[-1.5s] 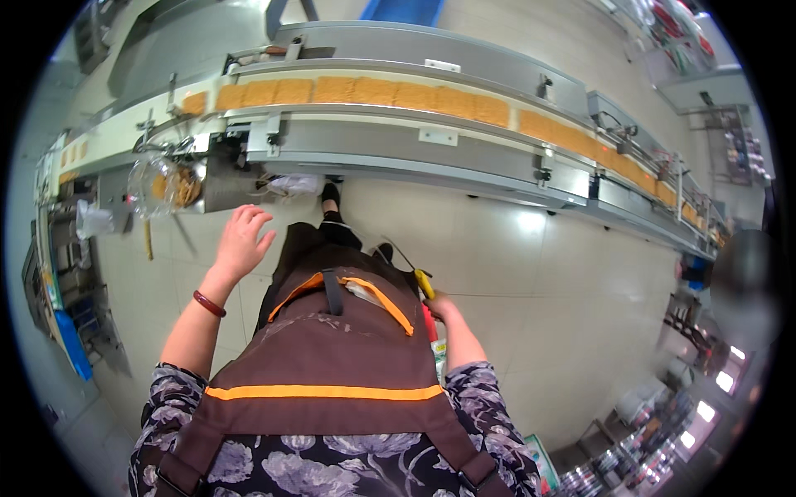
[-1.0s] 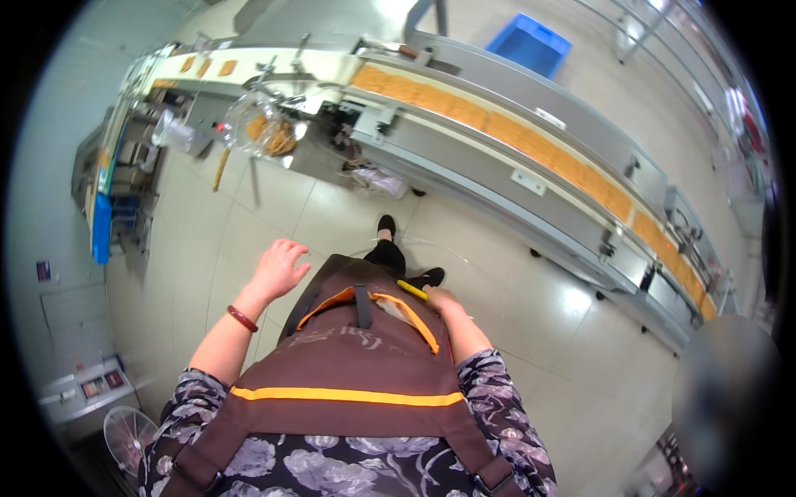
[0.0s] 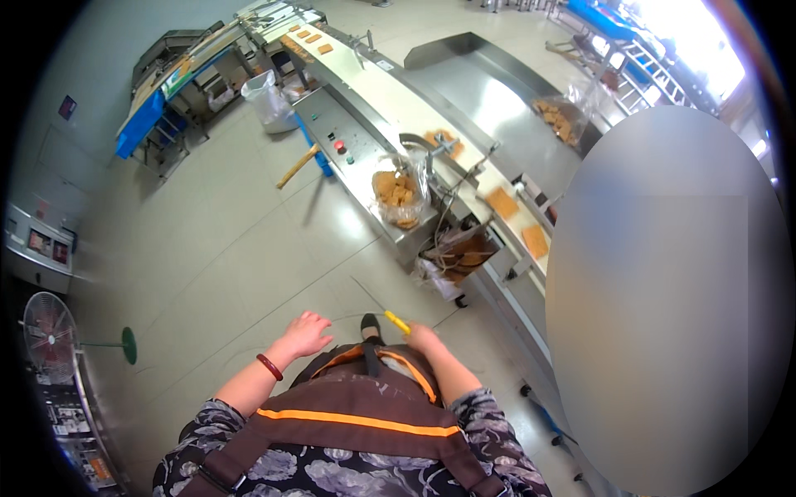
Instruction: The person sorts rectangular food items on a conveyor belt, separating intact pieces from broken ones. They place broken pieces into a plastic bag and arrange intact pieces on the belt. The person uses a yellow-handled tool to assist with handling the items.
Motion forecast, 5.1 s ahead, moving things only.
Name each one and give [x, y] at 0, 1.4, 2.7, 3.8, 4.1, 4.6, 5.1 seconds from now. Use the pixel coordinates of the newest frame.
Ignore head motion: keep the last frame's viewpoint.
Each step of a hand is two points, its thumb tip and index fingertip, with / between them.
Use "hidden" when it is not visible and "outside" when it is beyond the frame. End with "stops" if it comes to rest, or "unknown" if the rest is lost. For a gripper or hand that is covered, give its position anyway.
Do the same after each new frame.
yellow-handled air blow gun: [397, 322] [386, 296] [489, 290] [501, 290] [480, 286] [465, 287] [474, 292]
left hand: [330, 338]/[329, 325] [367, 308]/[364, 300] [504, 297]/[502, 288] [517, 299]/[511, 291] [496, 291]/[490, 287] [481, 293]/[478, 288] [491, 298]/[484, 293]
right hand: [403, 336]/[408, 327] [392, 313]/[396, 306] [593, 340]/[599, 344] [611, 386]/[616, 388] [564, 329]/[572, 326] [600, 371]/[610, 383] [609, 376]/[618, 376]

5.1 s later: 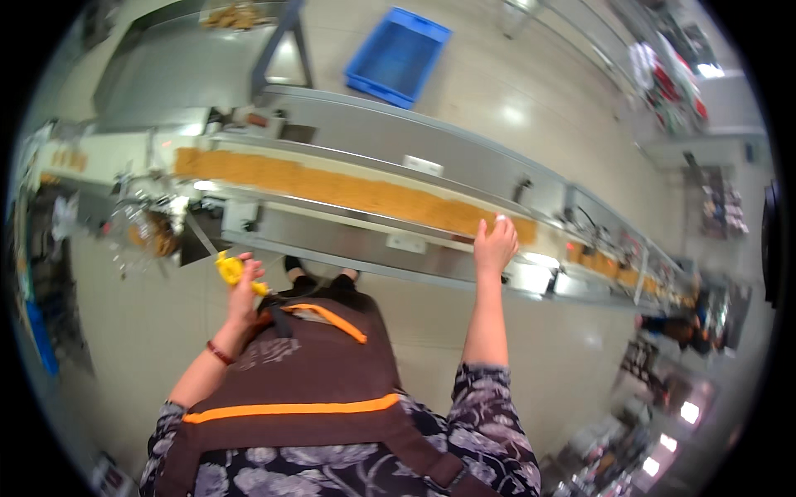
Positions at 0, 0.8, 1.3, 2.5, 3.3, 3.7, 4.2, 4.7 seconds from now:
yellow-handled air blow gun: [231, 270] [205, 302] [198, 380] [115, 290] [83, 232] [53, 202] [95, 311] [94, 309]
left hand: [249, 263]/[249, 256] [208, 293]/[221, 290] [180, 384]/[198, 372] [200, 430]/[208, 423] [93, 340]/[100, 339] [80, 333]/[86, 333] [82, 347]/[87, 346] [83, 342]/[88, 343]
right hand: [482, 223]/[497, 216] [241, 320]/[222, 291] [206, 367]/[202, 362] [120, 293]/[122, 288] [83, 246]/[87, 242] [54, 213]/[58, 212] [93, 307]/[96, 304] [92, 303]/[96, 301]

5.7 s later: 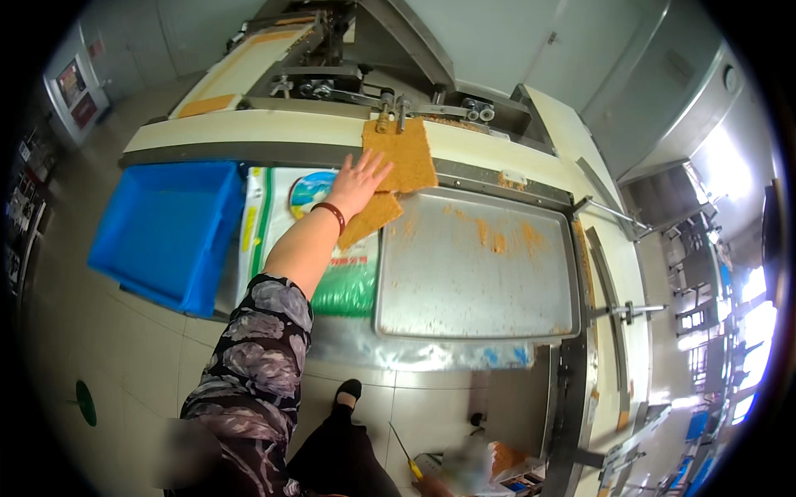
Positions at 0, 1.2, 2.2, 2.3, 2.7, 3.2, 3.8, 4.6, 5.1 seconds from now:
yellow-handled air blow gun: [415, 470] [434, 450] [410, 459] [403, 466] [425, 485] [375, 465] [401, 473] hidden hidden
large golden cracker sheet: [400, 155] [469, 114] [419, 147] [467, 140] [510, 254] [516, 247] [490, 263] [519, 463] hidden
golden cracker sheet: [371, 219] [371, 219] [354, 226] hidden hidden hidden hidden hidden hidden
left hand: [365, 188]/[387, 165] [391, 173]/[404, 151] [360, 215]/[369, 212] [403, 219]/[412, 217] [463, 301]/[466, 293] [461, 282]/[469, 280] [440, 251]/[445, 257] [490, 416]/[496, 421] outside
right hand: [411, 483]/[418, 482] [432, 458]/[439, 460] [397, 472]/[402, 482] [392, 477]/[398, 488] [408, 490]/outside [361, 472]/[367, 480] [393, 477]/[394, 484] unknown

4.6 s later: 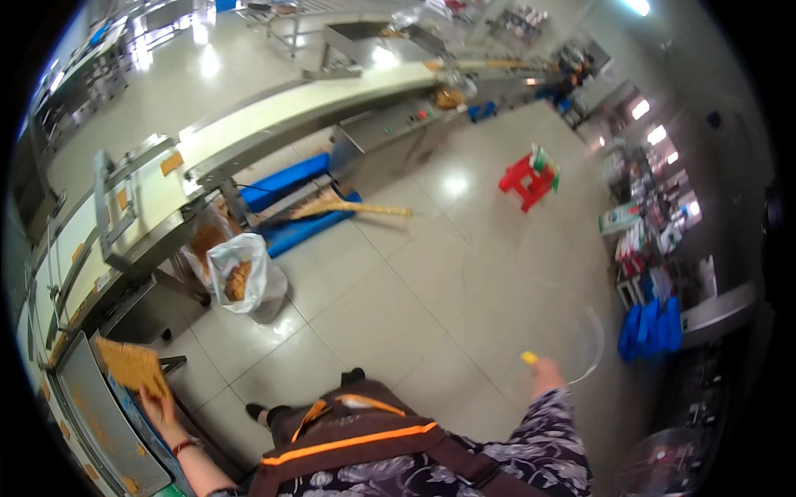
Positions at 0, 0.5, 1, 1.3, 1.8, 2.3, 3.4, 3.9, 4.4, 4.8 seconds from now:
yellow-handled air blow gun: [530, 359] [502, 282] [526, 250] [521, 179] [487, 122] [487, 91] [402, 76] hidden hidden hidden
large golden cracker sheet: [132, 368] [291, 166] [434, 81] [438, 57] [405, 46] [426, 43] [426, 43] hidden hidden hidden
left hand: [141, 388]/[142, 374] [280, 181]/[286, 176] [431, 86]/[426, 86] [436, 61]/[431, 62] [401, 48]/[401, 49] [422, 37]/[414, 38] [409, 92]/[403, 101] [507, 70]/[505, 72] stops
right hand: [535, 371]/[539, 368] [504, 293]/[505, 299] [518, 257]/[515, 260] [518, 180]/[514, 185] [486, 123]/[485, 125] [483, 91]/[480, 89] [512, 103]/[509, 105] [531, 86]/[530, 88] [507, 70]/[508, 70] [518, 72]/[520, 72]

